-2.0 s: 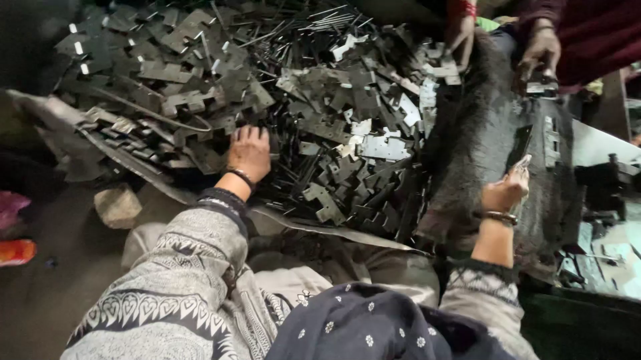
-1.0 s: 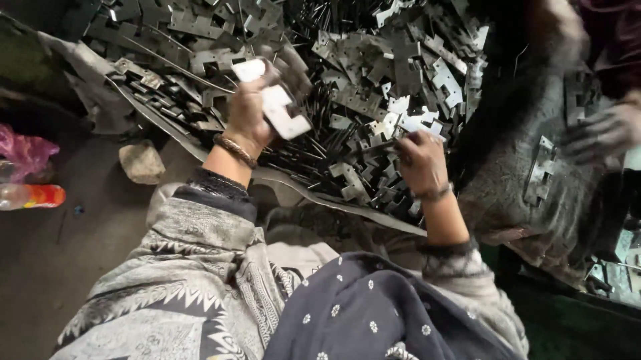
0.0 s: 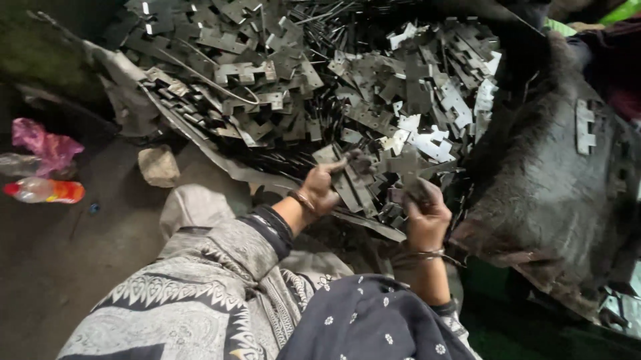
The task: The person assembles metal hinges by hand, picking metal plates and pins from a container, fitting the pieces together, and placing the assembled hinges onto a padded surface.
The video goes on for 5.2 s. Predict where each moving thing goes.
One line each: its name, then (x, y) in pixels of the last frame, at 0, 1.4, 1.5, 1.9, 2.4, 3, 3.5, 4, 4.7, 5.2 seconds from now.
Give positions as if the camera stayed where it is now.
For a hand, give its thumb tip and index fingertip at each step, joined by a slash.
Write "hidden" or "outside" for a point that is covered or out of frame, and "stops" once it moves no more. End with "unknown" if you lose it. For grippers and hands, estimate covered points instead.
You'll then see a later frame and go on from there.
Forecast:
notched steel hinge leaf: (346, 180) (552, 187) (552, 187) (552, 187) hidden hidden hidden hidden hidden hidden
notched steel hinge leaf: (409, 178) (562, 191) (562, 191) (562, 191) hidden hidden hidden hidden hidden hidden
notched steel hinge leaf: hidden (366, 149) (358, 115) (346, 149) (331, 161) (527, 188) (544, 178) stops
notched steel hinge leaf: hidden hidden hidden (405, 184) (420, 179) (532, 190) (554, 182) stops
notched steel hinge leaf: hidden hidden hidden hidden hidden hidden hidden (343, 159) (325, 137) (321, 144)
notched steel hinge leaf: hidden hidden hidden hidden hidden (428, 145) (428, 145) (439, 141) (457, 196) (440, 193)
left hand: (344, 156)/(357, 156) (335, 156)/(342, 142) (319, 140)/(323, 110) (330, 170)/(345, 155) (345, 163)/(350, 153) (306, 144)/(293, 113) (291, 131)/(292, 131) (321, 148)/(332, 136) (312, 144)/(306, 103) (332, 158)/(332, 150)
right hand: (406, 195)/(415, 177) (353, 203)/(360, 179) (346, 207)/(360, 179) (403, 202)/(410, 191) (408, 201)/(420, 183) (500, 187)/(518, 173) (438, 158)/(445, 145) (419, 158)/(430, 137) (471, 213)/(464, 209) (428, 213)/(437, 193)

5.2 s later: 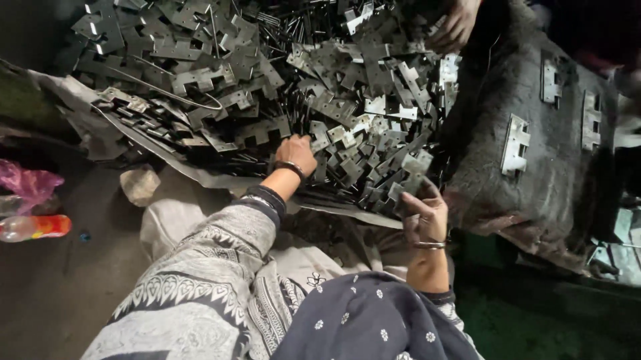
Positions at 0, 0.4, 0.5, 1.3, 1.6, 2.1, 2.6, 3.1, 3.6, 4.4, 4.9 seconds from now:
notched steel hinge leaf: (282, 144) (284, 148) (303, 164) (525, 148) (511, 153) (511, 153) (511, 153) (511, 153) hidden hidden hidden
notched steel hinge leaf: (413, 175) (380, 175) (374, 174) (533, 152) (520, 156) (520, 156) (520, 156) (520, 156) hidden hidden hidden
notched steel hinge leaf: hidden hidden hidden hidden (323, 155) (266, 129) (313, 143) (334, 162) (545, 151) (523, 146) (523, 146)
notched steel hinge leaf: hidden hidden hidden hidden hidden (393, 135) (421, 169) (353, 181) (549, 154) (533, 149) (533, 149)
notched steel hinge leaf: hidden hidden hidden hidden hidden hidden hidden hidden (277, 147) (242, 96) (288, 130)
left hand: (307, 154)/(306, 146) (292, 136)/(304, 134) (303, 154)/(315, 145) (301, 171)/(306, 170) (311, 158)/(316, 155) (278, 150)/(284, 109) (319, 146)/(323, 138) (349, 173)/(345, 162) (274, 142)/(280, 121) (262, 98)/(265, 93) (303, 162)/(304, 146)
right hand: (407, 196)/(414, 174) (376, 190)/(386, 168) (368, 188)/(376, 165) (522, 164)/(544, 135) (354, 161)/(340, 136) (398, 154)/(397, 135) (421, 195)/(425, 166) (352, 195)/(355, 170) (531, 161)/(559, 141) (347, 135)/(343, 102) (399, 163)/(407, 136)

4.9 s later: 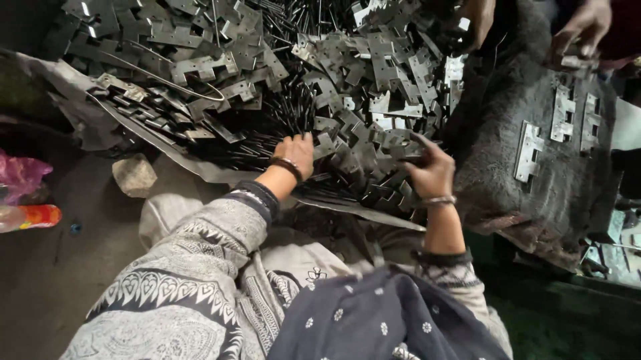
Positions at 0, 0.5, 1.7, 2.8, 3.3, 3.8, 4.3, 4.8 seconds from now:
notched steel hinge leaf: (292, 125) (332, 156) (488, 155) (545, 188) stops
notched steel hinge leaf: (401, 145) (357, 150) (500, 159) (556, 191) stops
notched steel hinge leaf: hidden hidden (335, 172) (323, 151) (304, 151) (268, 139) (303, 171) (290, 161)
notched steel hinge leaf: hidden hidden hidden hidden (439, 136) (460, 154) (335, 168) (296, 170)
left hand: (305, 156)/(306, 140) (336, 145)/(349, 149) (304, 158)/(310, 145) (305, 180)/(305, 178) (291, 159)/(296, 145) (271, 125)/(271, 118) (306, 155)/(327, 149) (292, 144)/(320, 155)
right hand: (404, 162)/(414, 135) (355, 165)/(357, 149) (489, 183)/(516, 159) (397, 161)/(385, 151) (445, 150)/(443, 137) (484, 158)/(477, 153) (359, 197)/(348, 190) (323, 201)/(314, 173)

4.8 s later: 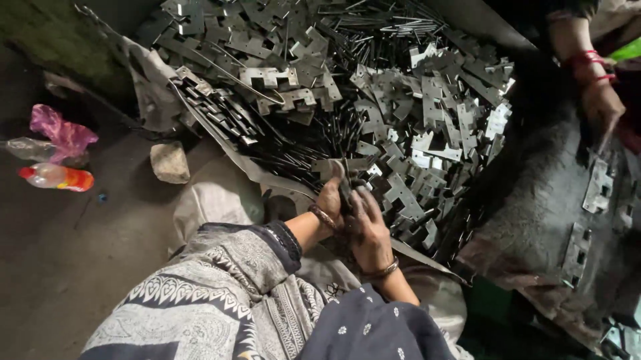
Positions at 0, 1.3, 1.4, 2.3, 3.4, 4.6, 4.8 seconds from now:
notched steel hinge leaf: (335, 178) (542, 200) (612, 232) (570, 219) stops
notched steel hinge leaf: (348, 186) (547, 205) (613, 237) (577, 224) stops
notched steel hinge leaf: hidden hidden hidden (323, 113) (317, 173) hidden hidden
notched steel hinge leaf: hidden hidden hidden (394, 196) (410, 201) hidden hidden
left hand: (333, 163)/(357, 178) (245, 117)/(252, 112) (247, 114)/(251, 111) (325, 107)/(328, 97) (324, 160)/(332, 155) (336, 196)/(353, 189) (348, 167)/(353, 154)
right hand: (355, 221)/(353, 193) (527, 228)/(537, 216) (579, 235)/(599, 229) (413, 207)/(418, 190) (407, 203)/(412, 187) (475, 204)/(482, 195) (403, 192)/(426, 185)

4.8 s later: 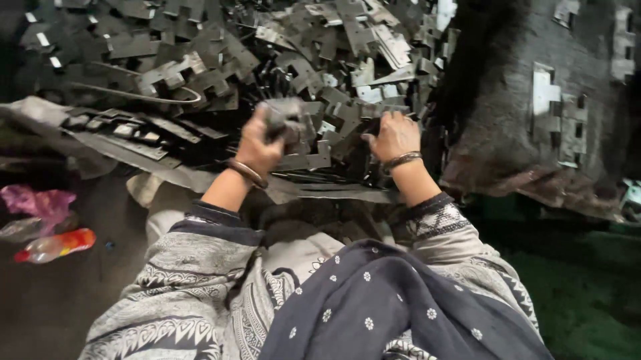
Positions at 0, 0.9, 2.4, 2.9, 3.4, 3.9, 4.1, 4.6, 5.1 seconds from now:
notched steel hinge leaf: (285, 122) (246, 148) (568, 113) (539, 97) (539, 97) (539, 97) (539, 97) hidden hidden
notched steel hinge leaf: hidden (395, 122) (577, 116) (551, 99) (551, 99) (551, 99) (551, 99) hidden hidden
notched steel hinge leaf: hidden hidden (316, 110) (318, 123) (248, 71) (244, 96) (241, 72) (305, 135) (535, 102)
notched steel hinge leaf: hidden hidden hidden hidden (359, 112) (396, 143) (430, 123) (322, 150) (540, 107)
left hand: (289, 135)/(288, 120) (242, 151)/(249, 149) (312, 137)/(323, 100) (310, 129)/(319, 120) (256, 86)/(255, 67) (255, 94)/(263, 86) (258, 73)/(247, 53) (317, 133)/(323, 141) (316, 166)/(330, 153)
right hand: (363, 137)/(384, 122) (388, 116)/(398, 115) (549, 120)/(567, 105) (375, 135)/(346, 110) (361, 128)/(355, 119) (412, 148)/(406, 131) (433, 111)/(434, 104) (329, 169)/(318, 136) (518, 134)/(541, 103)

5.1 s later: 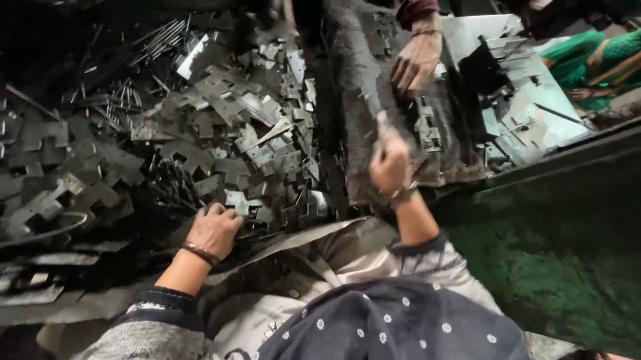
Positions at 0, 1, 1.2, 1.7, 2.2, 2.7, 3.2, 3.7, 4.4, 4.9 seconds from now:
notched steel hinge leaf: (236, 203) (133, 241) (139, 240) (145, 244) (112, 232) (236, 201) (437, 89) (347, 104) hidden hidden
notched steel hinge leaf: hidden (199, 208) (213, 207) (300, 174) (264, 179) (255, 202) (443, 90) (353, 101) hidden hidden
notched steel hinge leaf: hidden hidden hidden hidden hidden hidden hidden hidden (49, 168) (143, 211)
notched steel hinge leaf: hidden hidden hidden hidden hidden hidden hidden hidden (296, 167) (186, 181)
left hand: (232, 232)/(241, 214) (154, 236)/(161, 231) (166, 233)/(168, 233) (162, 241)/(171, 227) (143, 211)/(129, 197) (229, 217)/(231, 203) (209, 224)/(199, 201) (118, 222)/(65, 217) (65, 146)/(56, 163) (228, 251)/(219, 242)
right hand: (381, 142)/(382, 115) (225, 221)/(218, 222) (259, 195)/(246, 185) (309, 170)/(305, 157) (279, 180)/(278, 160) (264, 214)/(252, 188) (414, 111)/(421, 88) (291, 183)/(279, 163) (291, 173)/(285, 159) (199, 191)/(184, 191)

